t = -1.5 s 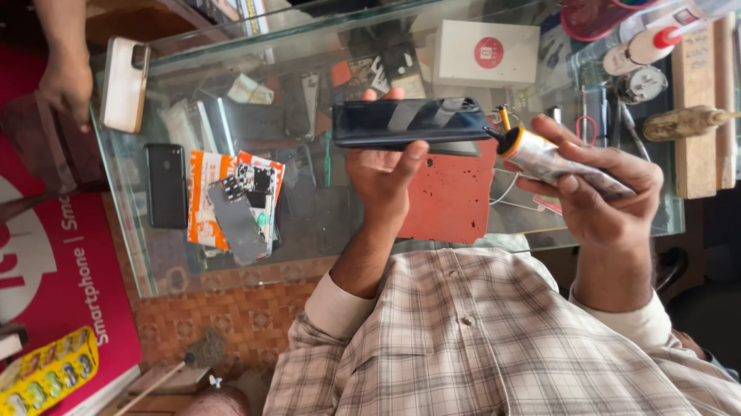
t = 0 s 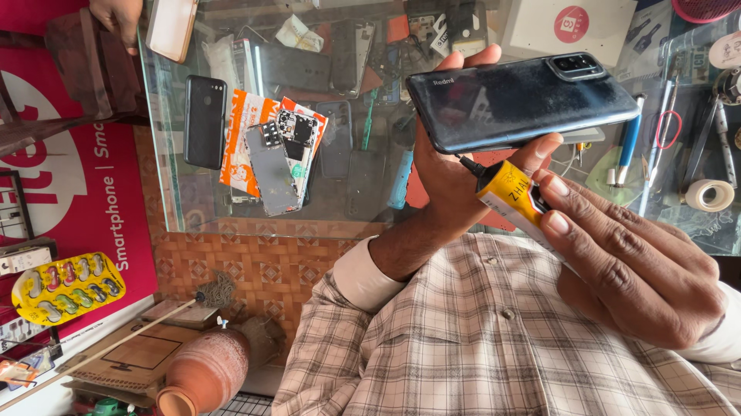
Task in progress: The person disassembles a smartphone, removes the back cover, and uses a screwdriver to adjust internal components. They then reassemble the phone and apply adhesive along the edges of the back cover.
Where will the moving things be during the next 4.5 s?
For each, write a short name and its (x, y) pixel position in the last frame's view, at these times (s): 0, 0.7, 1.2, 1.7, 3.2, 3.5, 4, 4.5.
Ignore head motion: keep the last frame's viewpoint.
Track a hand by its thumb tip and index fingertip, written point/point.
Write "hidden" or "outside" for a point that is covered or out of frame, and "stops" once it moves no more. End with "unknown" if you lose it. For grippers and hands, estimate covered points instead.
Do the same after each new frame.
yellow and silver glue tube: (530, 209) (531, 210) (528, 208) (531, 206) (556, 200) stops
left hand: (552, 145)/(463, 76) (547, 146)/(461, 68) (547, 145)/(460, 67) (548, 144)/(463, 72) (561, 163)/(468, 65) (558, 160)/(471, 80) (557, 151)/(472, 72) (564, 151)/(472, 78)
right hand: (569, 231)/(555, 202) (566, 242)/(564, 204) (560, 236)/(555, 201) (565, 233)/(561, 200) (591, 206)/(586, 180) (595, 199)/(581, 178) stops

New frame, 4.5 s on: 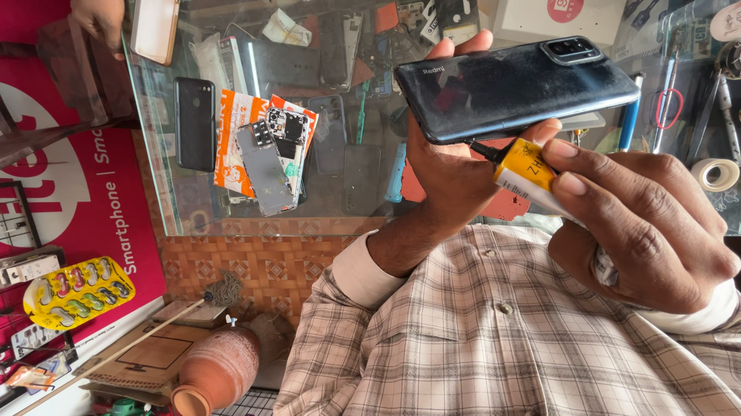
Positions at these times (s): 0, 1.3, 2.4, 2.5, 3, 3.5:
dark blue Redmi smartphone: (515, 89) (508, 82) (518, 109) (522, 112) (517, 102) (487, 115)
yellow and silver glue tube: (548, 188) (561, 179) (545, 156) (547, 155) (555, 149) (574, 234)
left hand: (553, 137)/(454, 65) (537, 130)/(445, 57) (539, 151)/(404, 88) (542, 157)/(407, 90) (472, 160)/(405, 86) (463, 212)/(364, 129)
right hand: (583, 186)/(569, 169) (606, 177)/(586, 151) (595, 143)/(533, 83) (596, 140)/(536, 77) (605, 162)/(537, 125) (572, 249)/(602, 223)

